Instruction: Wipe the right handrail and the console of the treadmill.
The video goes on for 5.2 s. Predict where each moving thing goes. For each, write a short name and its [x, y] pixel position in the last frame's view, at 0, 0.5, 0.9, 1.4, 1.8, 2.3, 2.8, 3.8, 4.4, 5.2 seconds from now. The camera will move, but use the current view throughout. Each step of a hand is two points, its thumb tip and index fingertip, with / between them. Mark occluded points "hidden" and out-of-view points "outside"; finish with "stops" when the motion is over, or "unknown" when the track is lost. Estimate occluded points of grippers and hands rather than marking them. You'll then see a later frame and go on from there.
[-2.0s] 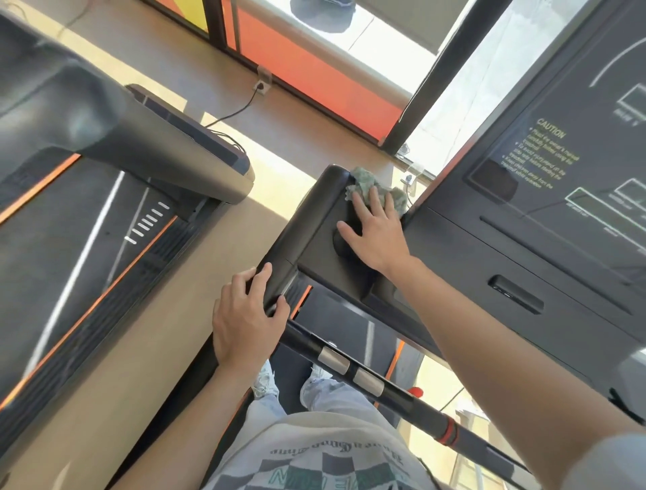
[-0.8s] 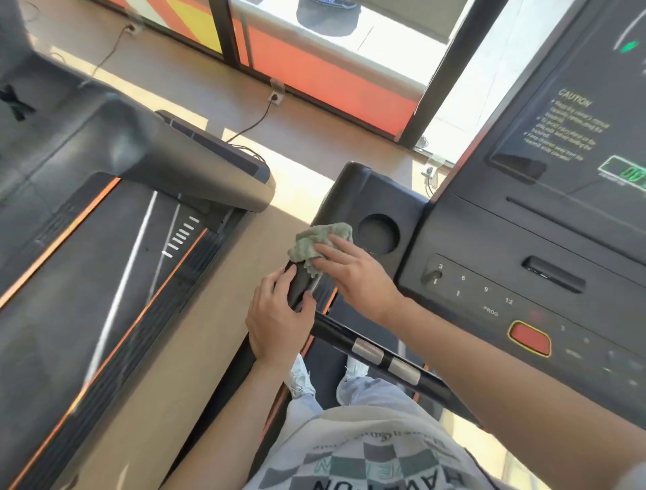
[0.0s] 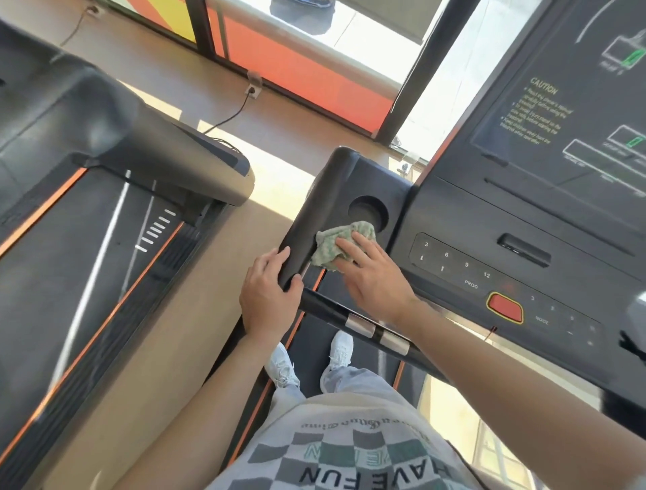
green striped cleaning cloth: [341, 242] [318, 224] [286, 262] [297, 310] [364, 331] [341, 318] [323, 312] [426, 356] [279, 313] outside
left hand: [296, 275]/[287, 249] [278, 302]/[267, 273] [262, 341]/[236, 317] [262, 352]/[230, 330] [263, 358]/[227, 333] [317, 336]/[317, 315] [315, 302]/[314, 301] [414, 360]/[410, 359] [260, 320]/[267, 297] outside
right hand: [351, 278]/[339, 261] [318, 263]/[304, 239] [307, 295]/[277, 281] [323, 326]/[300, 330] [385, 356]/[373, 353] [359, 338]/[352, 319] [324, 305]/[323, 295] [430, 370]/[432, 366] [294, 303]/[283, 294] outside

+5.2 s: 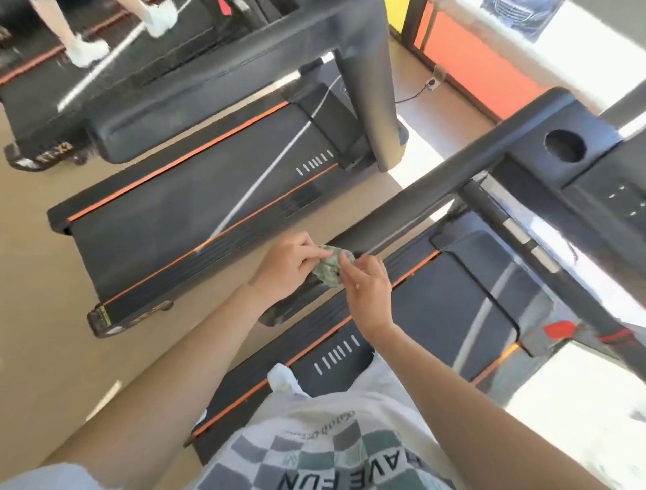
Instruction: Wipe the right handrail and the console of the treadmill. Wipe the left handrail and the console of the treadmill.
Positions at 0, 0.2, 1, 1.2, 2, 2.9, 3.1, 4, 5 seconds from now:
green striped cleaning cloth: [332, 266] [283, 297] [171, 303] [156, 292] [80, 182] [131, 104] [132, 103] [238, 49] outside
left hand: [316, 259]/[331, 251] [265, 289]/[281, 281] [162, 279]/[164, 295] [143, 266]/[145, 286] [49, 144]/[46, 144] [128, 89]/[130, 75] [128, 99]/[144, 86] [240, 42]/[260, 32] outside
right hand: [346, 273]/[342, 254] [301, 301]/[295, 285] [183, 295]/[181, 287] [173, 285]/[182, 279] [114, 157]/[100, 156] [140, 97]/[153, 81] [141, 100]/[156, 93] [235, 43]/[263, 47] outside

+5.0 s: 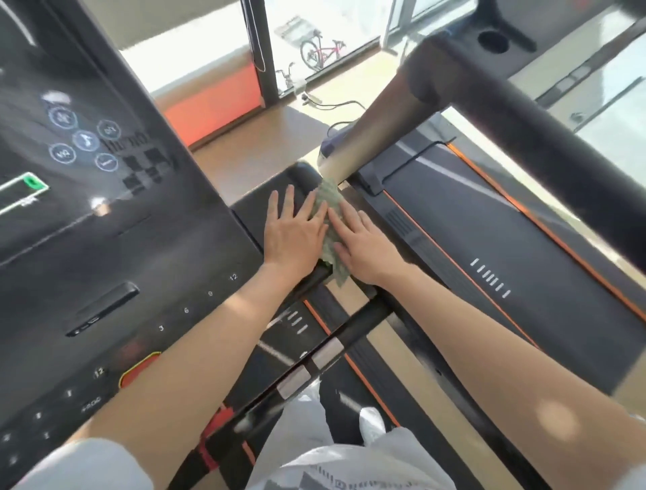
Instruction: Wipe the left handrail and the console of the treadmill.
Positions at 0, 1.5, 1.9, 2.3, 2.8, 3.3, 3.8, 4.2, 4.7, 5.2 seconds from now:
green striped cleaning cloth: [331, 224] [428, 330] [508, 424] outside outside outside outside outside outside outside
left hand: [326, 222]/[321, 201] [410, 341]/[437, 308] [479, 433]/[516, 399] outside/[601, 487] outside outside outside outside/[580, 476] [593, 472]/[588, 467] [600, 468]/[564, 452]
right hand: [334, 244]/[331, 207] [424, 358]/[450, 317] [500, 451]/[542, 426] outside outside outside outside outside outside outside

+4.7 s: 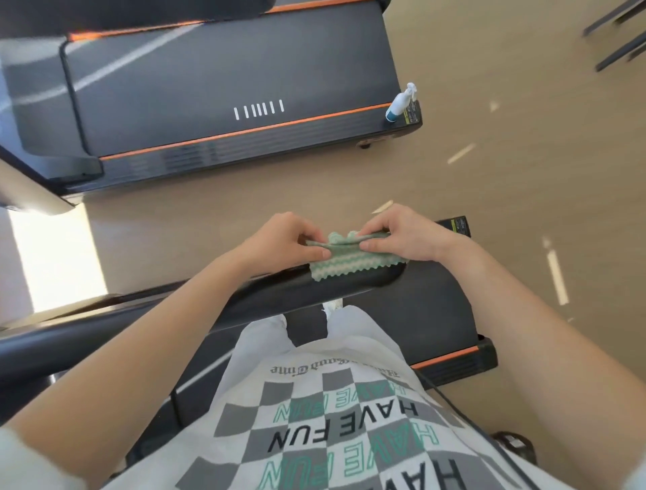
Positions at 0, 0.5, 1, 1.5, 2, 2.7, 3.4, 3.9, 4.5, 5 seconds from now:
green striped cleaning cloth: [348, 255] [352, 246] [337, 248] [225, 276] [97, 305] outside outside outside [177, 316] [312, 282]
left hand: [331, 251]/[325, 252] [335, 237]/[313, 259] [330, 249]/[340, 251] [214, 273]/[225, 285] [74, 308]/[106, 302] outside outside [31, 382]/[10, 362] [191, 331]/[184, 324] [310, 301]/[300, 302]
right hand: [362, 244]/[354, 244] [377, 221]/[372, 241] [352, 244]/[336, 250] [240, 271]/[228, 276] [116, 301]/[102, 305] outside outside [59, 340]/[25, 327] [225, 315]/[198, 289] [351, 291]/[341, 269]

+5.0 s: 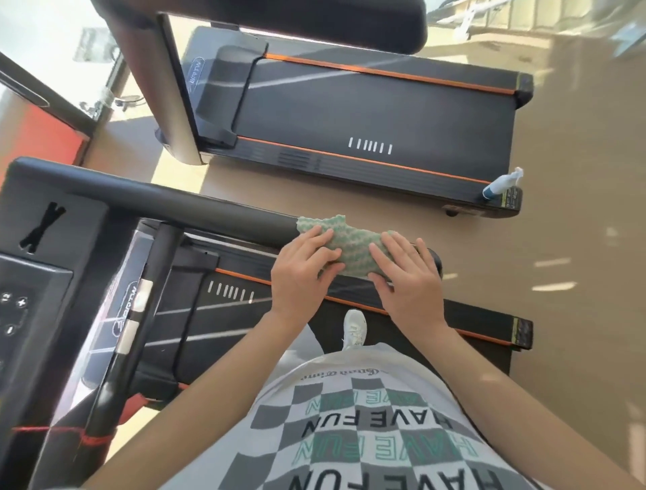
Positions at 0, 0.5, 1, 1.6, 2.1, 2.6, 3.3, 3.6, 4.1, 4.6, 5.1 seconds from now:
green striped cleaning cloth: [348, 245] [413, 261] [375, 275] [279, 262] [205, 241] [268, 254] [403, 289] [371, 282] [266, 260] [193, 232] [77, 205]
left hand: [339, 259]/[331, 255] [405, 276]/[409, 261] [342, 285]/[336, 287] [259, 261]/[266, 258] [182, 233]/[194, 231] [250, 248]/[255, 245] [381, 282]/[384, 281] [353, 276]/[358, 274] [247, 251]/[250, 252] [159, 233]/[161, 234] [38, 225]/[38, 226]
right hand: [377, 272]/[377, 246] [434, 296]/[445, 264] [388, 293]/[389, 292] [289, 264]/[289, 260] [216, 241]/[218, 241] [281, 253]/[282, 252] [423, 295]/[420, 291] [385, 286]/[380, 288] [274, 262]/[277, 260] [215, 227]/[214, 224] [121, 206]/[97, 178]

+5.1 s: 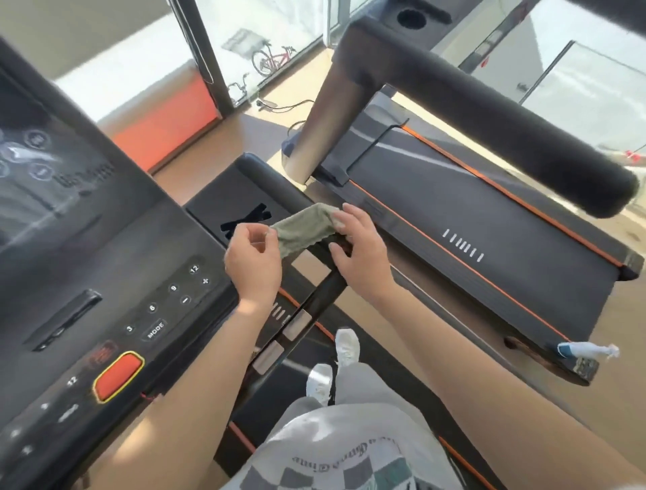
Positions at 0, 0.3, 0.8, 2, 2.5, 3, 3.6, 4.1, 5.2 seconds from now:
green striped cleaning cloth: [305, 228] [287, 215] [241, 178] [301, 253] [269, 268] [264, 269] [320, 297] [332, 285] [231, 417]
left hand: [268, 230]/[267, 231] [284, 256]/[287, 231] [250, 219]/[226, 198] [265, 241]/[266, 243] [267, 243]/[271, 245] [252, 243]/[260, 245] [300, 316]/[300, 312] [329, 293]/[327, 274] [227, 425]/[212, 400]
right hand: [335, 246]/[332, 215] [309, 245]/[292, 219] [254, 208]/[238, 187] [317, 266]/[311, 248] [286, 272]/[289, 240] [298, 242]/[286, 242] [346, 330]/[337, 322] [332, 286]/[327, 291] [249, 415]/[222, 393]

